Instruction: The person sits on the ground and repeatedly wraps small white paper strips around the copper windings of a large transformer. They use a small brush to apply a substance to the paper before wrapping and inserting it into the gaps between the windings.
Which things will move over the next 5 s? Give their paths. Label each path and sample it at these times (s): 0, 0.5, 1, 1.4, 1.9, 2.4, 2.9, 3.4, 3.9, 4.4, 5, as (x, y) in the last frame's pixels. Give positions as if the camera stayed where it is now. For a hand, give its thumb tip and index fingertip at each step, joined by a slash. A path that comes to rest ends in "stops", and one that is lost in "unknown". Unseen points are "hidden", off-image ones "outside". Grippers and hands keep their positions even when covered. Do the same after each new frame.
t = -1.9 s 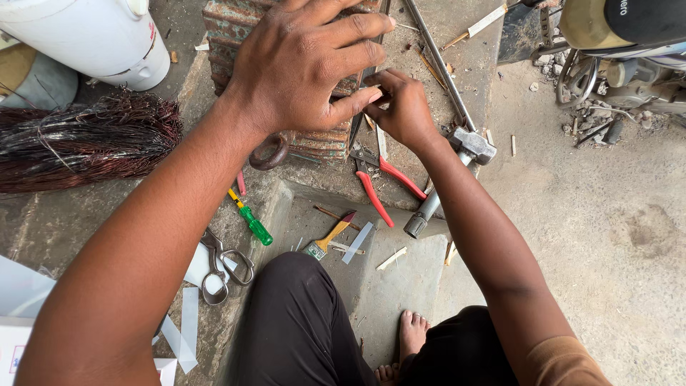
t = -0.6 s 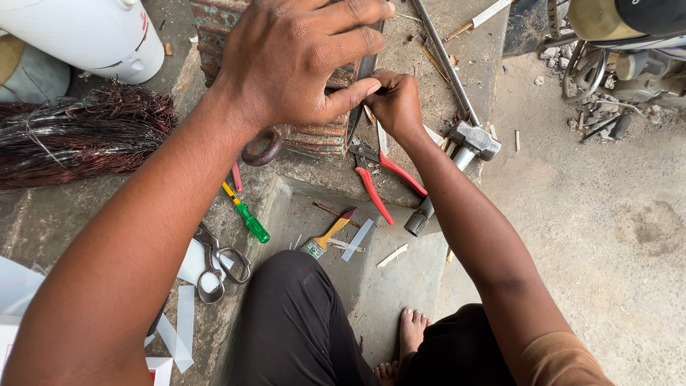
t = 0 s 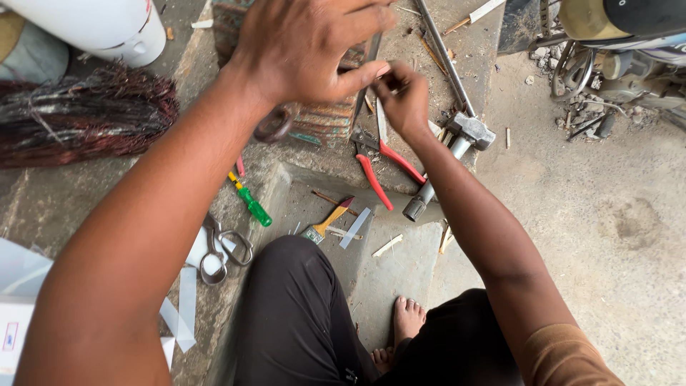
white insulation paper strip: (199, 249) (199, 249) (192, 226) (202, 224) (262, 270) (259, 281) (247, 299) (244, 307) (235, 316) (239, 316) (239, 322)
left hand: (372, 71)/(372, 28) (183, 103)/(166, 82) (101, 218)/(92, 196) (157, 246)/(140, 227) (251, 245)/(254, 223) (240, 238)/(251, 221) (236, 259)/(228, 244) (234, 264)/(228, 254) (230, 276)/(227, 263) (234, 276)/(232, 267) (243, 276)/(240, 261)
right hand: (373, 84)/(374, 74) (284, 149)/(296, 154) (215, 248)/(217, 220) (215, 236)/(223, 227) (280, 231)/(278, 221) (282, 229)/(274, 222) (268, 249)/(263, 235) (266, 251)/(262, 243) (259, 261)/(259, 255) (268, 259)/(266, 255) (259, 269)/(260, 263)

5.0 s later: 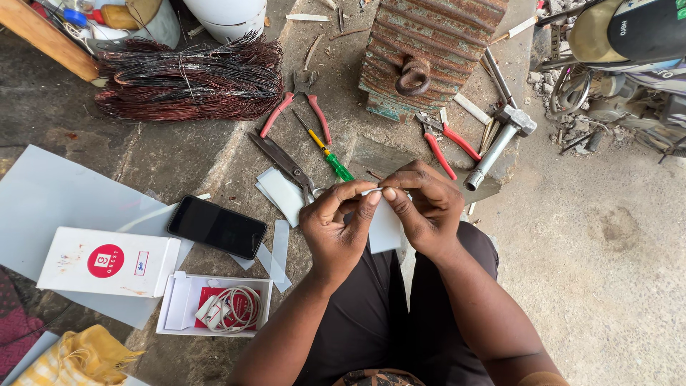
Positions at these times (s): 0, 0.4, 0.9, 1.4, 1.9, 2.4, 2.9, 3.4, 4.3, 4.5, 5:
white insulation paper strip: (384, 224) (385, 221) (383, 211) (374, 204) (370, 198) (365, 196) (362, 199) (358, 210) (359, 206) (409, 218) (367, 208)
left hand: (375, 195)/(372, 184) (372, 199)/(373, 189) (372, 195)/(374, 184) (362, 197)/(364, 185) (360, 196)/(357, 187) (363, 197)/(357, 183) (355, 197)/(352, 189) (344, 206)/(338, 192) (348, 208)/(344, 205) (316, 194)/(314, 195) (361, 204)/(355, 199)
right hand: (386, 191)/(386, 187) (389, 190)/(387, 190) (385, 189)/(386, 183) (380, 192)/(378, 186) (371, 194)/(372, 187) (367, 182)/(367, 180) (362, 195)/(368, 189) (373, 198)/(373, 176) (365, 204)/(369, 201) (418, 195)/(422, 194) (368, 206)/(368, 198)

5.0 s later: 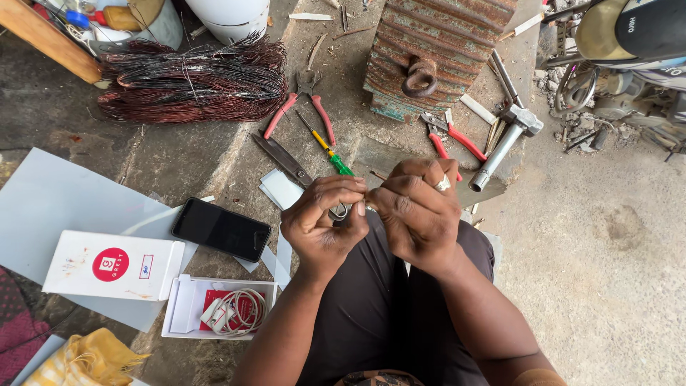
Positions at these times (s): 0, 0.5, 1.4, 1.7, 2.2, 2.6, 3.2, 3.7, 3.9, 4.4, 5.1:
white insulation paper strip: (369, 205) (367, 210) (378, 194) (376, 202) (347, 205) (361, 200) (390, 198) (367, 202) (371, 197) (320, 184) (381, 174)
left hand: (363, 200)/(357, 195) (350, 204)/(344, 204) (367, 191)/(361, 187) (368, 200)/(360, 193) (333, 206)/(328, 197) (361, 200)/(351, 182) (355, 211)/(347, 212) (363, 188)/(359, 169) (365, 186)/(362, 174) (296, 179)/(299, 169) (354, 185)/(343, 160)
right hand: (370, 203)/(370, 194) (390, 219)/(389, 210) (369, 191)/(376, 184) (373, 193)/(379, 191) (408, 166)/(408, 162) (366, 193)/(371, 187) (382, 222)/(383, 220) (379, 178)/(381, 173) (373, 183)/(377, 175) (366, 193)/(362, 171) (400, 152)/(398, 140)

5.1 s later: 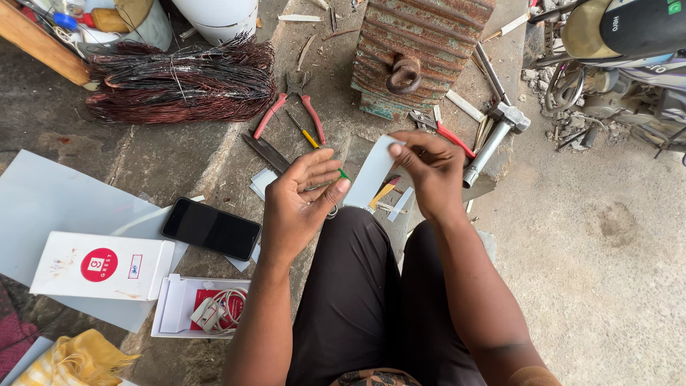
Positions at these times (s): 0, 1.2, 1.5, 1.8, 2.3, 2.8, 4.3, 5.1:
white insulation paper strip: (372, 173) (362, 207) (359, 201) (362, 204) (367, 200) (363, 192) (368, 190) (358, 192)
left hand: (345, 183)/(334, 158) (353, 181)/(351, 168) (351, 182)/(351, 170) (355, 182)/(355, 172) (362, 177)/(357, 165) (358, 181)/(353, 170) (358, 173)/(360, 163) (353, 177)/(353, 170)
right hand: (391, 150)/(389, 138) (369, 179)/(367, 173) (371, 184)/(365, 173) (369, 184)/(367, 176) (370, 170)/(369, 167) (373, 176)/(368, 166) (365, 167)/(367, 163) (361, 176)/(361, 169)

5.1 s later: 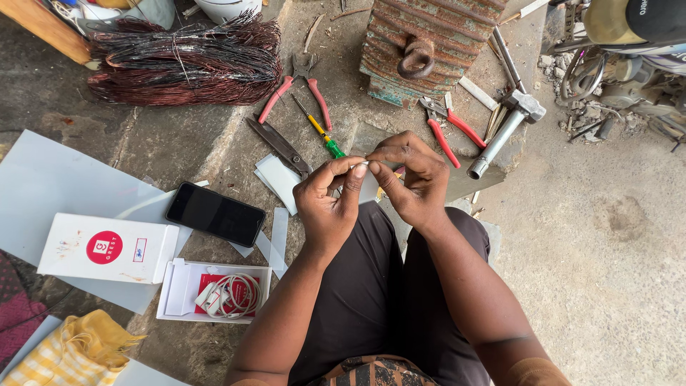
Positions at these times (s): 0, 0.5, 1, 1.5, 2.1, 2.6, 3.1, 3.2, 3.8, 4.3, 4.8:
white insulation paper strip: (368, 183) (369, 177) (373, 174) (375, 174) (370, 182) (374, 180) (371, 177) (372, 179) (383, 175) (388, 174) (442, 154)
left hand: (363, 167)/(362, 160) (364, 174)/(361, 166) (366, 175)/(364, 167) (367, 177)/(365, 168) (357, 177)/(356, 165) (366, 165)/(366, 151) (359, 169)/(357, 158) (352, 168)/(350, 157) (372, 167)/(373, 157) (379, 160)/(384, 150) (389, 156)/(392, 143)
right hand: (371, 167)/(372, 159) (365, 171)/(375, 168) (373, 170)/(380, 169) (380, 167)/(389, 165) (399, 162)/(401, 155) (381, 169)/(373, 158) (382, 167)/(381, 163) (391, 164)/(389, 159) (386, 164)/(387, 152) (398, 169)/(395, 159) (456, 163)/(463, 156)

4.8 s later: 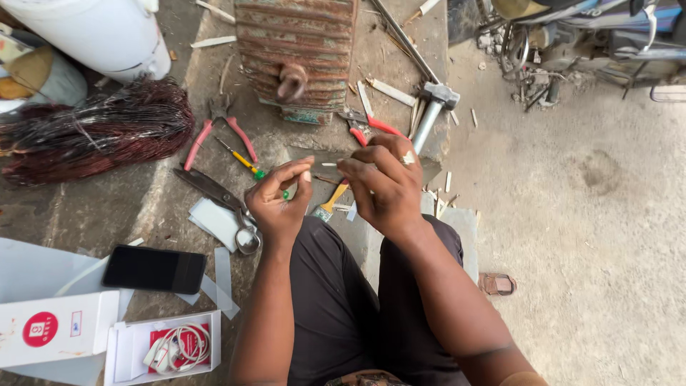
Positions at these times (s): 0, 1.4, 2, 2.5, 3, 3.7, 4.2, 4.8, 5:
white insulation paper strip: (329, 166) (375, 155) (390, 143) (397, 139) (388, 101) (349, 88) (354, 89) (353, 84) (354, 82)
left hand: (306, 176)/(303, 164) (366, 155)/(368, 155) (378, 137)/(373, 133) (382, 137)/(380, 137) (383, 95)/(376, 91) (359, 7)/(359, 3) (370, 35)/(369, 26) stops
right hand: (348, 170)/(345, 164) (382, 170)/(384, 146) (386, 154)/(385, 124) (391, 151)/(387, 124) (381, 114)/(380, 94) (356, 93)/(346, 86) (352, 95)/(349, 81) (353, 95)/(353, 74) (350, 86)/(347, 75)

